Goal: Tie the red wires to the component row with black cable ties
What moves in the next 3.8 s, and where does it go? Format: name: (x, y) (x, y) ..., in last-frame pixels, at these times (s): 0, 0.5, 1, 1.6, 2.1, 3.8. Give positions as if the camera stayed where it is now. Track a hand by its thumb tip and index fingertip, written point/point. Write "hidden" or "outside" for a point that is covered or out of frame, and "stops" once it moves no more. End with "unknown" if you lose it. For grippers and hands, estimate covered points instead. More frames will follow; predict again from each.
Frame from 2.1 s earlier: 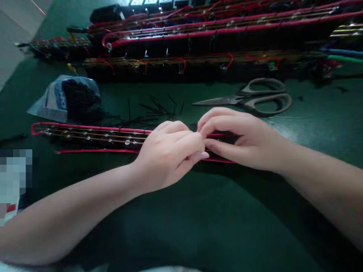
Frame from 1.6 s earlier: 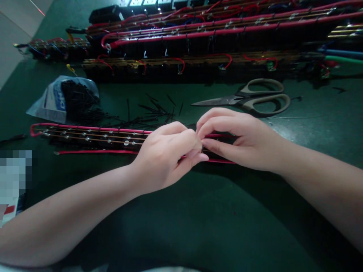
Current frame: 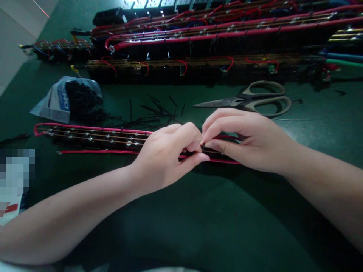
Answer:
left hand: (203, 155)/(190, 152) (203, 153)/(191, 152) (197, 152)/(192, 149) (200, 153)/(186, 153) (196, 149)/(188, 153) (201, 151)/(202, 159)
right hand: (204, 144)/(204, 148) (205, 146)/(204, 150) (205, 146)/(206, 152) (204, 153)/(205, 153) (205, 146)/(207, 154) (285, 166)/(261, 187)

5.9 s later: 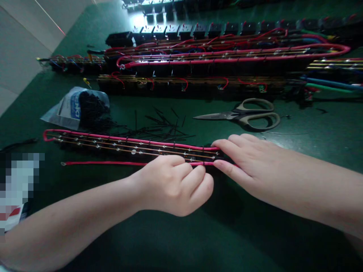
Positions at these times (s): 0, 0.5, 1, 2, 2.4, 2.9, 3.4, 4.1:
left hand: (208, 181)/(203, 177) (208, 175)/(203, 176) (200, 161)/(202, 151) (202, 159)/(203, 159) (203, 159)/(199, 160) (201, 156)/(202, 159) (202, 159)/(204, 159) (200, 161)/(204, 163)
right hand: (211, 157)/(211, 152) (203, 150)/(200, 146) (212, 151)/(229, 152) (207, 155)/(204, 158) (204, 157)/(194, 144) (221, 156)/(216, 145) (214, 159)/(210, 152) (207, 158)/(202, 151)

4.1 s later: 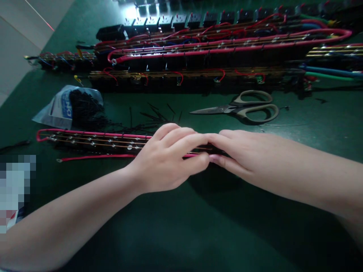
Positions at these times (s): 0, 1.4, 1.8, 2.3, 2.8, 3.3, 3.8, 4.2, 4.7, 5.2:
left hand: (197, 156)/(202, 158) (201, 168)/(187, 167) (200, 162)/(187, 159) (208, 180)/(191, 147) (207, 176)/(188, 146) (203, 177)/(193, 152) (194, 148)/(199, 147) (196, 148)/(199, 144) (196, 147)/(195, 144) (197, 146)/(194, 145)
right hand: (205, 153)/(201, 147) (203, 150)/(200, 141) (204, 149)/(201, 142) (203, 148)/(198, 141) (202, 145)/(197, 136) stops

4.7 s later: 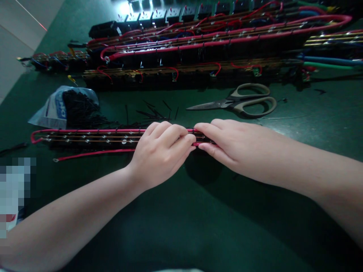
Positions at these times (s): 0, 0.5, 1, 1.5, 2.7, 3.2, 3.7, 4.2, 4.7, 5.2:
left hand: (193, 143)/(191, 140) (194, 141)/(191, 141) (187, 140)/(190, 145) (190, 140)/(190, 141) (192, 141)/(192, 142) (192, 140)/(191, 141) (189, 138)/(192, 138) (191, 140)/(190, 139) (184, 148)/(189, 151) (188, 141)/(174, 151)
right hand: (196, 142)/(194, 135) (196, 142)/(193, 133) (197, 143)/(190, 129) (196, 143)/(194, 134) (197, 141)/(192, 130) (196, 141)/(193, 130) (194, 143)/(193, 135) (192, 142)/(194, 131) (187, 145)/(193, 129) (187, 142)/(194, 129)

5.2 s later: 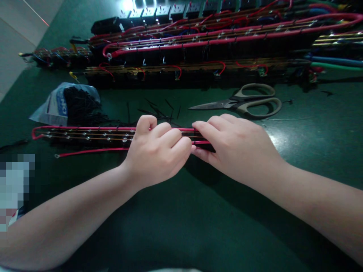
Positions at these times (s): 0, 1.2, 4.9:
left hand: (190, 141)/(176, 151) (189, 149)/(183, 158) unknown
right hand: (189, 142)/(196, 129) (199, 139)/(195, 131) (213, 115)/(226, 135)

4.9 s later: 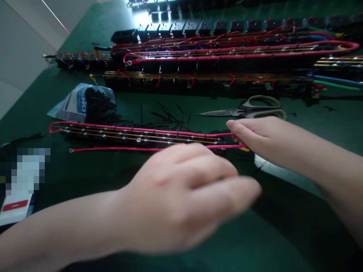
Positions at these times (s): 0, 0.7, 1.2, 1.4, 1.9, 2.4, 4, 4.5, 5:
scissors with grey-black handles: (242, 112) (242, 112) (242, 112) (242, 112) (242, 112) (243, 113) (264, 156) (260, 156) (260, 155)
right hand: (223, 122)/(234, 141) (230, 127)/(234, 137) (230, 128)/(233, 133) (222, 128)/(228, 132) (222, 127)/(226, 131) (260, 113)/(251, 111) (260, 176)/(274, 169) (259, 173)/(264, 169) (261, 174)/(263, 167)

